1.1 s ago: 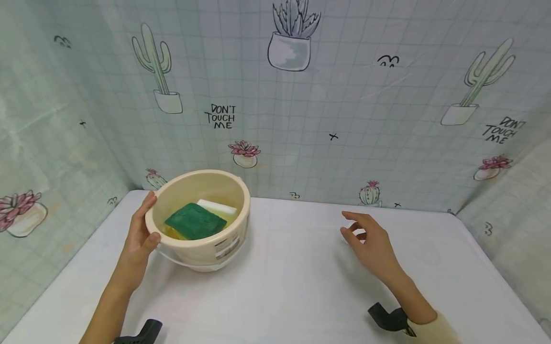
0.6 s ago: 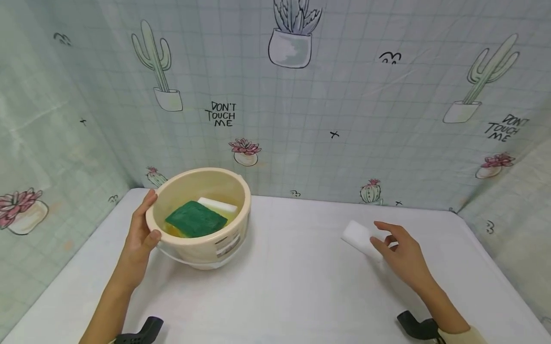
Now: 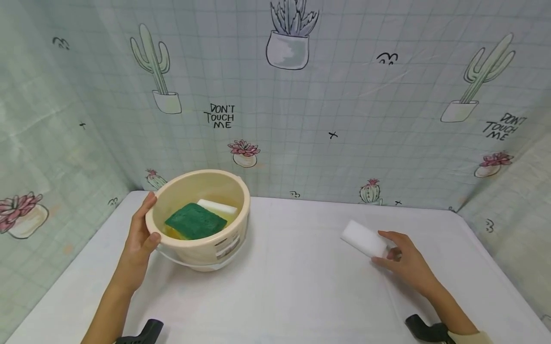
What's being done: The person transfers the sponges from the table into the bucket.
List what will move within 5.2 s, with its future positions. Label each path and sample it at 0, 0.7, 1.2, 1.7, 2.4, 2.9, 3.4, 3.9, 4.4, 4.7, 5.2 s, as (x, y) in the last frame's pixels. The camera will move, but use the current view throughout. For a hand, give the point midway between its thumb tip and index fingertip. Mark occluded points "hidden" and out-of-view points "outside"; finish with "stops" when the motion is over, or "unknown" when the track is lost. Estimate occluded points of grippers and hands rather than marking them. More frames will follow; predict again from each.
white rectangular sponge: (365, 240) (364, 239) (366, 238) (364, 232) (340, 221) (321, 210) (299, 201) (276, 199) (250, 201) (229, 201) (203, 202)
right hand: (375, 246) (378, 247) (379, 246) (376, 240) (352, 229) (335, 220) (315, 211) (291, 210) (266, 212) (247, 210) (218, 209)

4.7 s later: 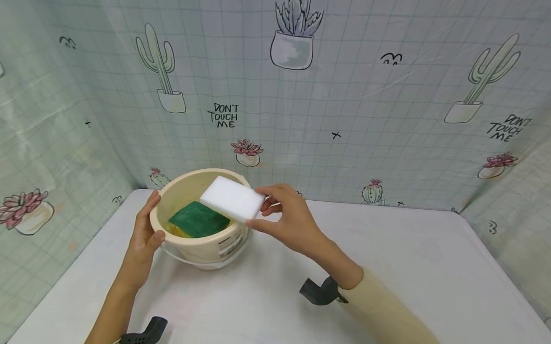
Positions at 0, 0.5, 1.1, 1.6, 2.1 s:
white rectangular sponge: (232, 200) (207, 200) (193, 206) (191, 214) (191, 214)
right hand: (250, 209) (221, 208) (204, 209) (198, 212) (200, 207)

